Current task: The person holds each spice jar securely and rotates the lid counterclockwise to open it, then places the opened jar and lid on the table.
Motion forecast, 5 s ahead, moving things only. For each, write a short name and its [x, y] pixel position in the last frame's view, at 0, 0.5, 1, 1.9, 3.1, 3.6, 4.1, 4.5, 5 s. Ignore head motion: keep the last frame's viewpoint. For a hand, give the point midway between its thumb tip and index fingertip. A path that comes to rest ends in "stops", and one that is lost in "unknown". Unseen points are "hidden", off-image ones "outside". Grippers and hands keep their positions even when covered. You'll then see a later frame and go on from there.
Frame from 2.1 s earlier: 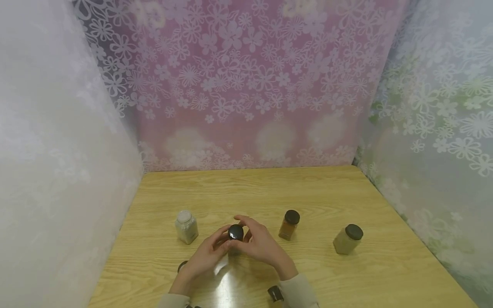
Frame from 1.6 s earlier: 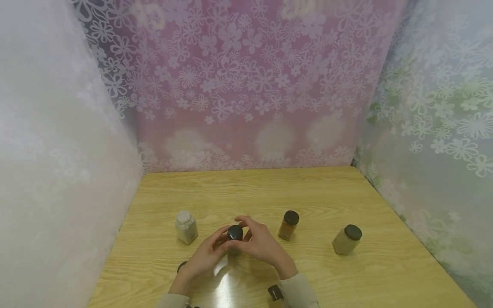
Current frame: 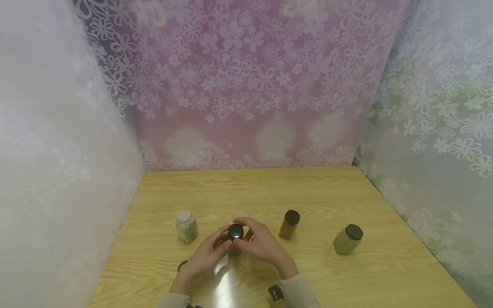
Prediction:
black spice jar lid: [236, 231] [236, 231] [236, 231] [236, 231] [236, 230] [236, 231] [241, 230] [248, 236] [246, 255]
right hand: [238, 230] [238, 231] [238, 231] [238, 230] [238, 230] [238, 230] [244, 231] [251, 237] [252, 258]

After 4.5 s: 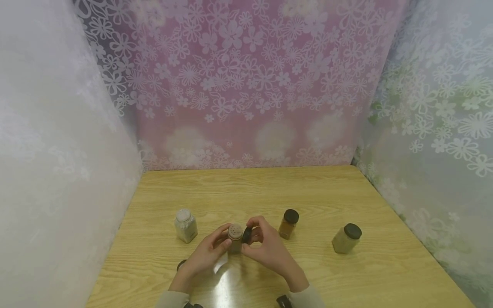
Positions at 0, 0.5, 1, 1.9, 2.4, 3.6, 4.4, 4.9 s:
black spice jar lid: [247, 235] [246, 255] [245, 265] [249, 272] [252, 274] hidden hidden hidden
left hand: [238, 232] [238, 232] [238, 232] [237, 231] [253, 206] [293, 219] stops
right hand: [250, 237] [251, 257] [249, 264] [254, 275] [273, 247] [296, 215] stops

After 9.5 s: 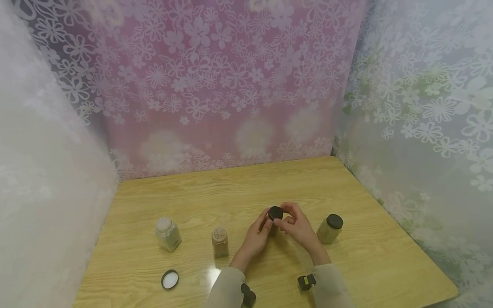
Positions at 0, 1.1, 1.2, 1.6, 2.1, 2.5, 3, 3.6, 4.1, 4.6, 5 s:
black spice jar lid: [275, 213] [276, 212] [275, 213] [275, 212] [276, 212] [276, 213] [275, 212] [276, 212] [277, 212] [281, 212] [287, 219]

